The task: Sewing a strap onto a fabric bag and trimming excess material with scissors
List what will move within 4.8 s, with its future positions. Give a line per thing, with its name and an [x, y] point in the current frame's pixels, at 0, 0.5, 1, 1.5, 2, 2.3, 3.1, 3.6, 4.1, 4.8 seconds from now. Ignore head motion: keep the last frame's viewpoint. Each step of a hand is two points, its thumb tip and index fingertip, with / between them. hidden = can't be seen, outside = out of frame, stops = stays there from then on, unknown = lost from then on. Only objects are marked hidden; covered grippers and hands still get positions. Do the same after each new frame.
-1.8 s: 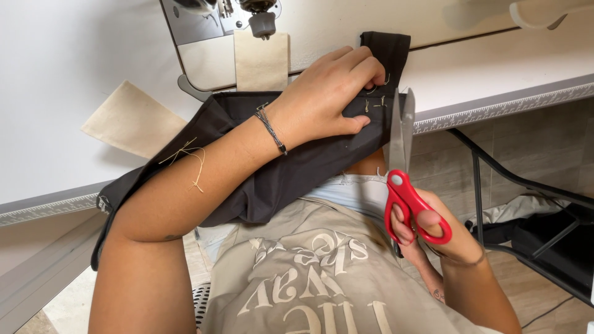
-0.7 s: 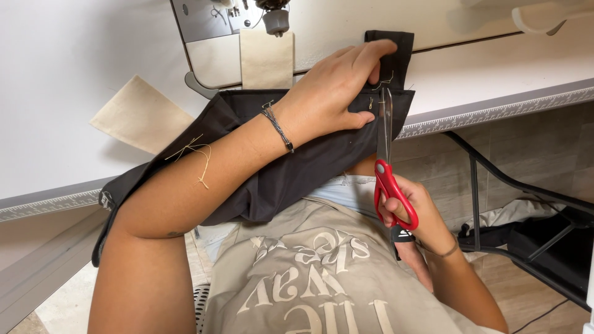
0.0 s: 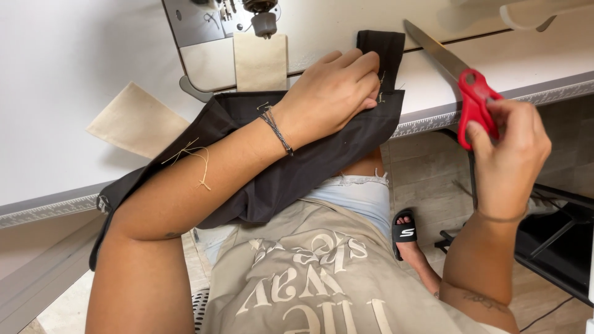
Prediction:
red-handled scissors: [467, 81] [459, 64] stops
left hand: [380, 98]/[365, 95] [385, 87]/[365, 77] [368, 116]/[352, 116] [370, 98]/[348, 98] [366, 87]/[330, 97] [364, 84]/[334, 98] [363, 86]/[340, 99] [364, 84]/[337, 98] [364, 85]/[335, 97] [364, 84]/[331, 95]
right hand: [475, 122]/[491, 110] [380, 106]/[396, 103] [385, 142]/[386, 148] [404, 105]/[427, 90] [395, 91]/[390, 101] [415, 89]/[421, 84] [387, 93]/[387, 96] [446, 78]/[448, 75] [387, 86]/[387, 102] [383, 85]/[379, 97]

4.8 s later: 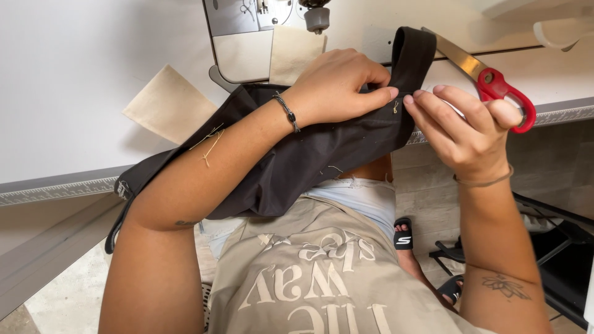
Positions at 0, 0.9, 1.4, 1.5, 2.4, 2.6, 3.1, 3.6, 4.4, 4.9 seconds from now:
red-handled scissors: [487, 78] [487, 78] [487, 78] [487, 78] [487, 78] [487, 78] [487, 78] [488, 84] [358, 206] [335, 188]
left hand: [394, 90]/[360, 99] [394, 93]/[357, 96] [394, 90]/[357, 96] [396, 87]/[358, 96] [396, 87]/[360, 93] [395, 86]/[358, 90] [324, 130]/[335, 90] [302, 113]/[296, 105] [297, 112]/[291, 116] [298, 113]/[291, 112]
right hand: [415, 92]/[409, 104] [415, 107]/[416, 108] [437, 100]/[442, 98] [401, 113]/[408, 105] [433, 104]/[438, 98] [421, 109]/[423, 114] [440, 95]/[467, 73] [503, 106]/[516, 93] [385, 237]/[371, 236] [371, 215]/[343, 223]

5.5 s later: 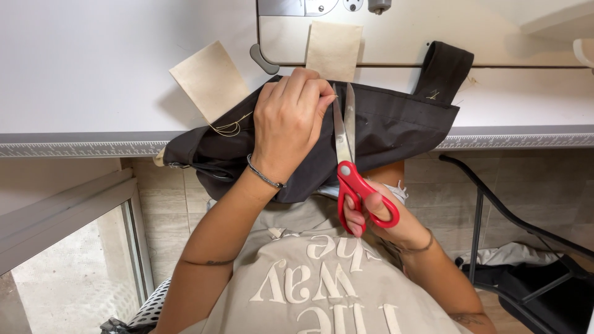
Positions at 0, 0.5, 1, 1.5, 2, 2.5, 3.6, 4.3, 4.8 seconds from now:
red-handled scissors: [346, 170] [343, 157] [357, 152] [351, 183] [348, 181] [335, 166] [349, 151] stops
left hand: [334, 95]/[323, 96] [332, 95]/[321, 97] [326, 93]/[317, 96] [327, 89]/[319, 92] [328, 92]/[318, 94] [325, 93]/[317, 93] [309, 88]/[301, 96] [328, 92]/[312, 94] [325, 92]/[312, 93]
right hand: [378, 197]/[349, 207] [367, 187]/[346, 197] [373, 179]/[358, 190] [391, 199]/[358, 219] [389, 196]/[356, 221] [358, 188]/[342, 204] [368, 174]/[360, 188] stops

